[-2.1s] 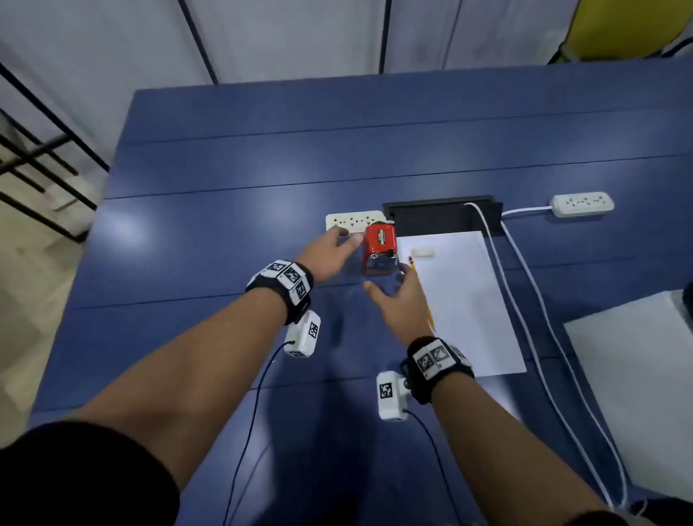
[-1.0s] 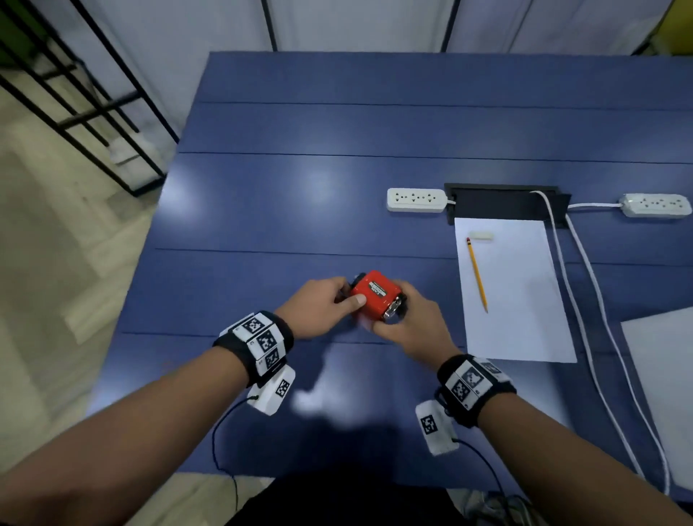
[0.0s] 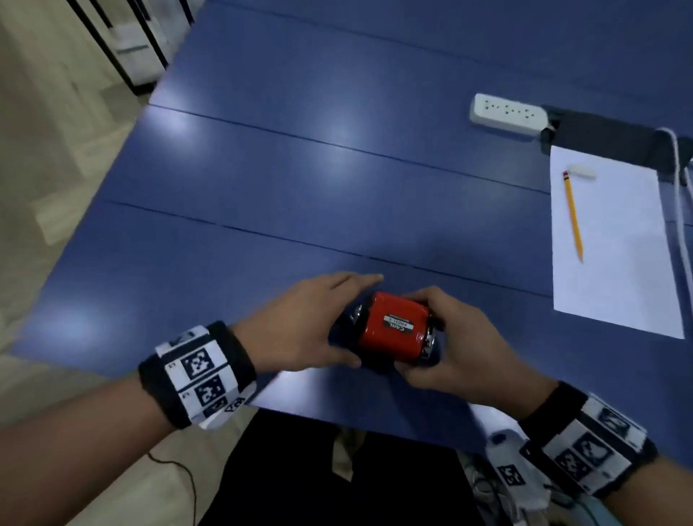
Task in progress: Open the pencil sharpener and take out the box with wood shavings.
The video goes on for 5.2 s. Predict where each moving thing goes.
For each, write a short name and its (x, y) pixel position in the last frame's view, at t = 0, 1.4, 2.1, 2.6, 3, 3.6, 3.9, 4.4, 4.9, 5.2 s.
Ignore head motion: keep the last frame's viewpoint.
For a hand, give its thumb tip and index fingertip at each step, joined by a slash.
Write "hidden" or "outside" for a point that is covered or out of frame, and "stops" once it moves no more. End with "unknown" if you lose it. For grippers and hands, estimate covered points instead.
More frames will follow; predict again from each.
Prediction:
red pencil sharpener: (394, 329) (391, 333) (386, 342) (386, 346) (388, 348) (386, 347) (388, 359) (386, 358) (385, 348) (387, 349)
left hand: (362, 366)/(379, 277) (346, 366)/(336, 338) (346, 362)/(350, 324) (363, 362)/(352, 345) (367, 363)/(354, 347) (370, 385)/(403, 301) (352, 372)/(389, 313) (346, 363)/(395, 313) stops
right hand: (399, 370)/(400, 308) (404, 368)/(397, 309) (388, 378)/(384, 309) (383, 381)/(383, 312) (383, 385)/(385, 310) (374, 366)/(398, 309) (372, 395)/(409, 325) (364, 403)/(411, 370) (372, 398)/(419, 378) (368, 404)/(425, 358)

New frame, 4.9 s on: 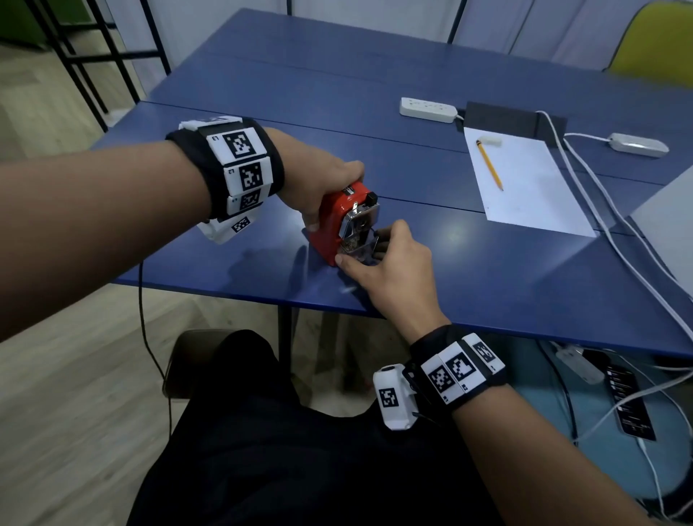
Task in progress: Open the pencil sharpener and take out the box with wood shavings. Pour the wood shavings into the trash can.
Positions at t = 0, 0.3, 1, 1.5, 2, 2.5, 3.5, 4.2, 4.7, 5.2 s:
red pencil sharpener: (343, 222) (344, 222) (347, 222) (349, 227) (347, 203) (355, 199) stops
clear plastic shavings box: (360, 251) (360, 250) (360, 253) (363, 252) (389, 257) (371, 261) (285, 293) (179, 338) (138, 359) (187, 341)
left hand: (311, 234)/(346, 190) (312, 236)/(346, 189) (313, 241)/(351, 189) (318, 241)/(358, 198) (333, 221)/(351, 173) (338, 233)/(333, 162) (269, 322)/(275, 258) (161, 380)/(163, 309) (110, 405)/(119, 321) (127, 309)/(120, 292)
right hand: (334, 257)/(375, 243) (331, 258)/(378, 228) (333, 258)/(378, 225) (341, 255)/(371, 234) (372, 263)/(408, 241) (355, 279)/(375, 238) (305, 325)/(313, 260) (208, 320)/(199, 326) (159, 347)/(161, 354) (197, 334)/(199, 335)

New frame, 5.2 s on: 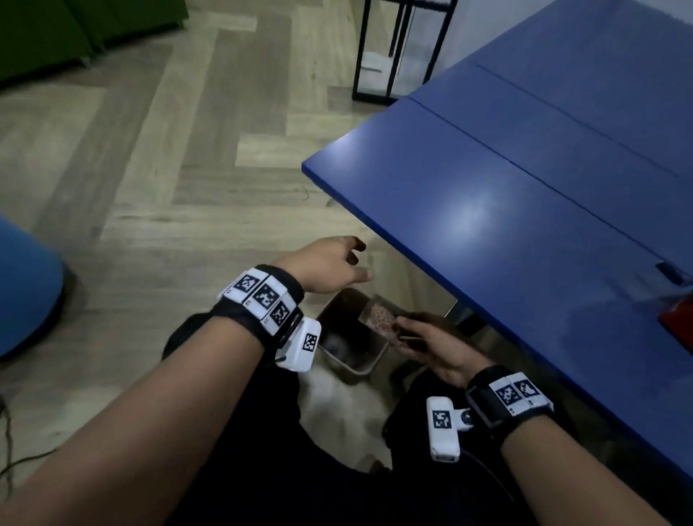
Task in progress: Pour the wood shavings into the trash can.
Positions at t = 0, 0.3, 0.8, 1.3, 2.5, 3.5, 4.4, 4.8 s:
clear plastic shavings box: (382, 319) (380, 324) (372, 327) (366, 324) (349, 334) (340, 333) (357, 325) (356, 328)
left hand: (375, 271)/(365, 245) (353, 274)/(346, 262) (317, 298)/(315, 297) (317, 329)/(314, 331) stops
right hand: (398, 321)/(393, 319) (383, 323)/(388, 327) (364, 329)/(376, 329) (363, 329)/(375, 326) (354, 344)/(362, 331) (357, 341)/(350, 328) (358, 328)/(369, 321) (360, 349)/(363, 333)

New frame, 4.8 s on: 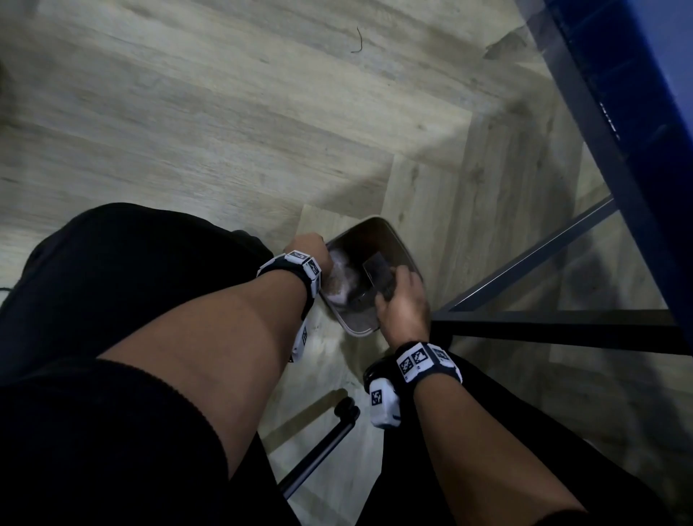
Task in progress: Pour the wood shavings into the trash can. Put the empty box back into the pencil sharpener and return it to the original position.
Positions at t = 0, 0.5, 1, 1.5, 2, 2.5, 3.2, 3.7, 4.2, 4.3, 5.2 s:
clear plastic shavings box: (380, 273) (396, 267) (434, 305) (544, 510) hidden hidden outside outside outside outside outside
left hand: (321, 257)/(317, 258) (358, 226)/(351, 202) (386, 328)/(446, 239) outside/(606, 442) unknown
right hand: (378, 301)/(388, 283) (395, 279)/(412, 267) (457, 302)/(446, 308) outside/(545, 475) unknown

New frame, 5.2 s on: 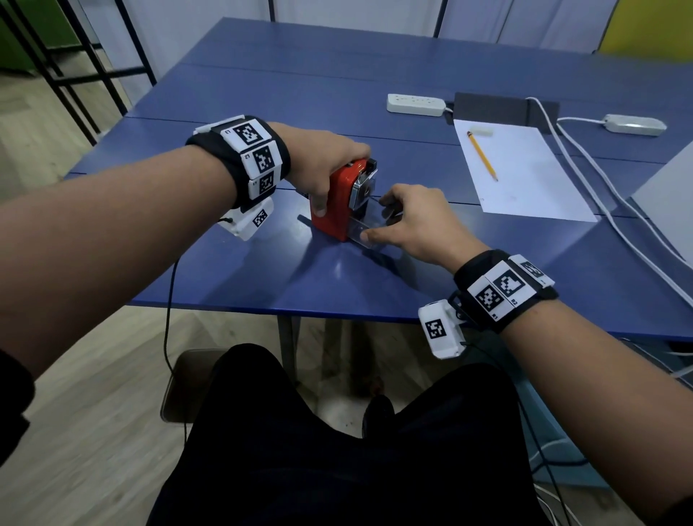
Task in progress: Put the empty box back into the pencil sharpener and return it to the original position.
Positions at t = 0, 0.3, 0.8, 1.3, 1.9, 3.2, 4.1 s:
clear plastic shavings box: (368, 224) (369, 226) (361, 231) (359, 228) (354, 227) (348, 221) (350, 217)
left hand: (319, 221)/(353, 175) (317, 219)/(359, 173) (306, 207)/(360, 177) (309, 209)/(365, 177) (328, 169)/(337, 186) (353, 154)/(354, 173) (348, 162)/(328, 144)
right hand: (362, 238)/(384, 211) (360, 251)/(383, 203) (373, 233)/(379, 210) (371, 225)/(376, 209) (365, 227)/(367, 212) (360, 214)/(372, 220) (365, 223)/(386, 197)

